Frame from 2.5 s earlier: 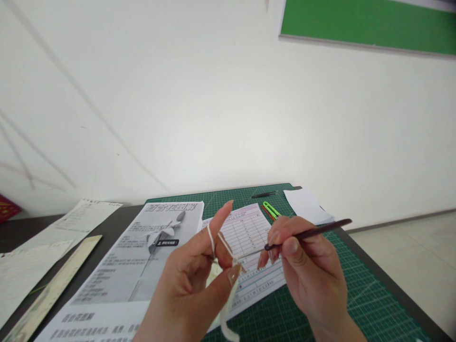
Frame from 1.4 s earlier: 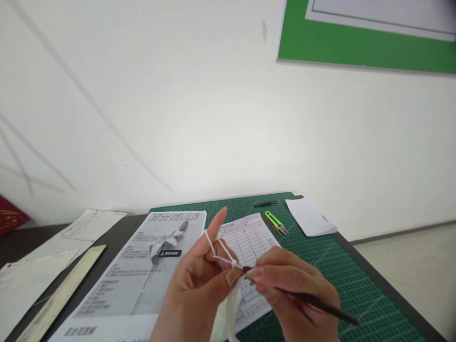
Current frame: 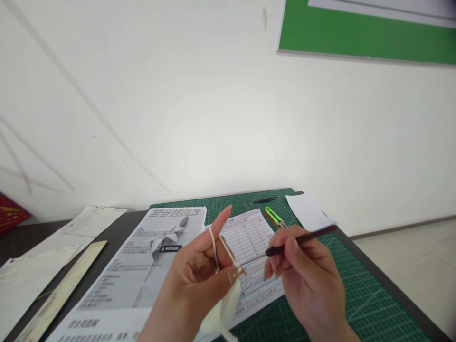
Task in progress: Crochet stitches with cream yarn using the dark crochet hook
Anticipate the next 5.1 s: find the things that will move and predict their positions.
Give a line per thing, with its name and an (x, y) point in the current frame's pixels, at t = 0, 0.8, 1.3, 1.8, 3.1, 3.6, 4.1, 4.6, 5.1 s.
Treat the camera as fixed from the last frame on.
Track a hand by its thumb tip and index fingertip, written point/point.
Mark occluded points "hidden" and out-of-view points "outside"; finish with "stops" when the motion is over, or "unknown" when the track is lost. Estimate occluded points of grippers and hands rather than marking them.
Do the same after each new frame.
dark crochet hook: (289, 246) (267, 289) (285, 262) (286, 253) (264, 238) (260, 238) (259, 240) (268, 239) (282, 237)
cream crocheted strip: (228, 304) (234, 296) (223, 295) (223, 301) (237, 296) (235, 282) (240, 276) (238, 290) (239, 272)
left hand: (244, 262)/(230, 211) (238, 252)/(219, 210) (234, 269)/(231, 210) (234, 279)/(233, 214) (245, 255)/(236, 214) (243, 248)/(229, 214) (249, 257)/(227, 213) (253, 264)/(235, 222) (246, 265)/(242, 276)
right hand: (288, 242)/(279, 248) (254, 282)/(242, 270) (276, 268)/(271, 262) (286, 253)/(280, 255) (263, 233)/(256, 234) (261, 232)/(252, 233) (259, 235)/(252, 236) (266, 233)/(262, 244) (280, 233)/(274, 244)

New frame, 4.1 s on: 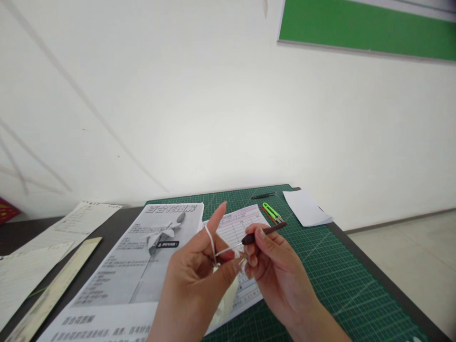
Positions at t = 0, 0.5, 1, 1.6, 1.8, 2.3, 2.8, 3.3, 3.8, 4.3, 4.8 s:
dark crochet hook: (256, 236) (266, 234) (280, 232) (294, 243) (292, 240) (256, 243) (260, 237) (263, 237) stops
cream crocheted strip: (237, 271) (235, 285) (237, 267) (235, 264) (236, 264) (239, 270) (241, 271) (245, 266) (245, 265) (241, 262) (247, 267)
left hand: (247, 252)/(225, 209) (251, 259)/(233, 218) (243, 260)/(239, 271) (240, 257)/(233, 272) (242, 256)/(238, 260) (246, 249)/(221, 207) (251, 251)/(232, 211) (250, 251)/(231, 212) (248, 251)/(234, 216) (228, 243)/(230, 221) (244, 263)/(235, 214)
right hand: (257, 230)/(250, 232) (263, 228)/(260, 240) (278, 228)/(272, 239) (283, 245)/(273, 251) (285, 238)/(275, 246) (251, 246)/(247, 236) (260, 236)/(259, 235) (267, 235)/(265, 236) (268, 234)/(265, 238) (266, 234)/(260, 239) (267, 234)/(265, 239)

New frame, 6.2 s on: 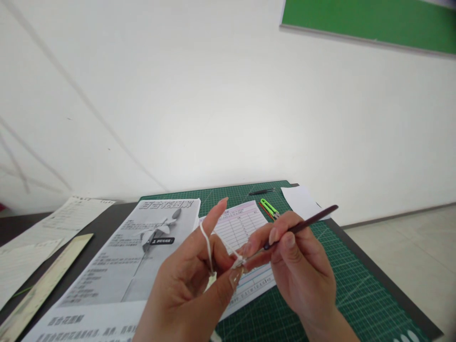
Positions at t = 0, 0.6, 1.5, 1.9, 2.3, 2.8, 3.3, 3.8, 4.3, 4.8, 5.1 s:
dark crochet hook: (291, 233) (303, 239) (317, 260) (319, 269) (314, 246) (311, 246) (319, 258) (304, 290) (316, 289) (320, 290) (316, 290)
cream crocheted strip: (237, 266) (236, 264) (235, 265) (234, 262) (234, 261) (226, 287) (237, 254) (234, 251) (240, 261) (226, 283) (239, 282)
left hand: (244, 259)/(227, 210) (243, 253)/(221, 206) (237, 250)/(232, 227) (236, 246)/(218, 207) (235, 243)/(222, 207) (222, 244)/(220, 210) (239, 252)/(227, 210) (232, 251)/(226, 211) (243, 248)/(228, 209) (235, 244)/(229, 210) (233, 244)/(227, 204)
right hand: (285, 232)/(277, 242) (291, 240)/(281, 247) (282, 256)/(273, 255) (280, 262)/(272, 260) (296, 246)/(287, 248) (293, 249)/(282, 250) (289, 258)/(281, 256) (280, 283)/(266, 277) (277, 276)/(268, 270) stops

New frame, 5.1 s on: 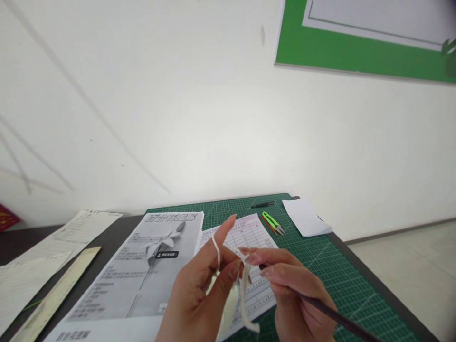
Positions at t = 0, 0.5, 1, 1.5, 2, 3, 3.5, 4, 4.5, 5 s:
dark crochet hook: (310, 300) (278, 313) (281, 265) (262, 292) (292, 305) (282, 247) (292, 274) (289, 283) (288, 264) (292, 266)
cream crocheted strip: (244, 293) (235, 268) (226, 294) (223, 299) (228, 292) (229, 305) (233, 301) (211, 311) (207, 315) (201, 322)
left hand: (238, 258)/(232, 220) (242, 266)/(224, 219) (234, 253)/(208, 216) (236, 260)/(207, 220) (234, 258)/(201, 215) (244, 268)/(220, 219) (244, 261)/(213, 219) (236, 277)/(236, 220) (233, 289)/(234, 223) (228, 302)/(243, 229)
right hand: (277, 287)/(267, 280) (257, 298)/(245, 290) (257, 266)/(256, 260) (250, 305)/(243, 299) (276, 294)/(264, 289) (276, 245)/(271, 248) (263, 271)/(260, 260) (269, 284)/(269, 278) (288, 266)/(286, 265) (291, 269)/(288, 272)

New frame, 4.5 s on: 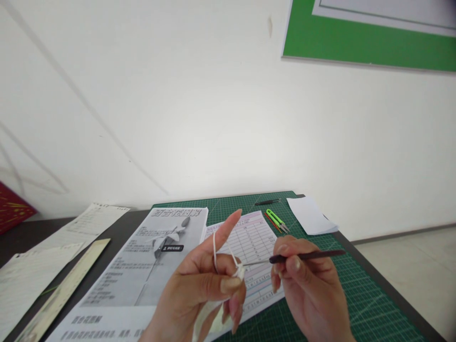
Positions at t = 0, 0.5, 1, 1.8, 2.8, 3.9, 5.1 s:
dark crochet hook: (294, 257) (297, 260) (295, 259) (266, 251) (283, 247) (267, 234) (270, 243)
cream crocheted strip: (212, 304) (206, 310) (204, 316) (236, 283) (244, 279) (240, 271) (239, 259)
left hand: (238, 280)/(239, 217) (233, 292)/(247, 223) (233, 304)/(250, 230) (251, 271)/(243, 215) (247, 270)/(245, 219) (242, 282)/(234, 211) (245, 242)/(212, 206)
right hand: (293, 260)/(291, 258) (296, 262)/(293, 265) (297, 257)/(293, 261) (252, 266)/(258, 254) (253, 249)/(264, 244) (247, 243)/(256, 234) (243, 245)/(252, 241)

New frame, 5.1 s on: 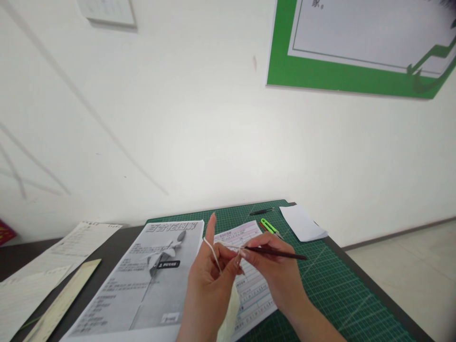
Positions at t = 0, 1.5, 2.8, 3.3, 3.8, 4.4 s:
dark crochet hook: (265, 251) (256, 255) (258, 254) (258, 251) (272, 239) (279, 245)
cream crocheted strip: (237, 268) (236, 285) (240, 275) (240, 273) (248, 271) (260, 289)
left hand: (242, 251)/(210, 218) (246, 259)/(208, 219) (247, 263)/(213, 217) (244, 256)/(213, 219) (213, 235)/(228, 230) (208, 234)/(211, 228)
right hand: (241, 254)/(249, 250) (250, 251)/(252, 256) (248, 257)/(246, 254) (238, 264)/(242, 252) (257, 248)/(260, 238) (262, 267)/(265, 255)

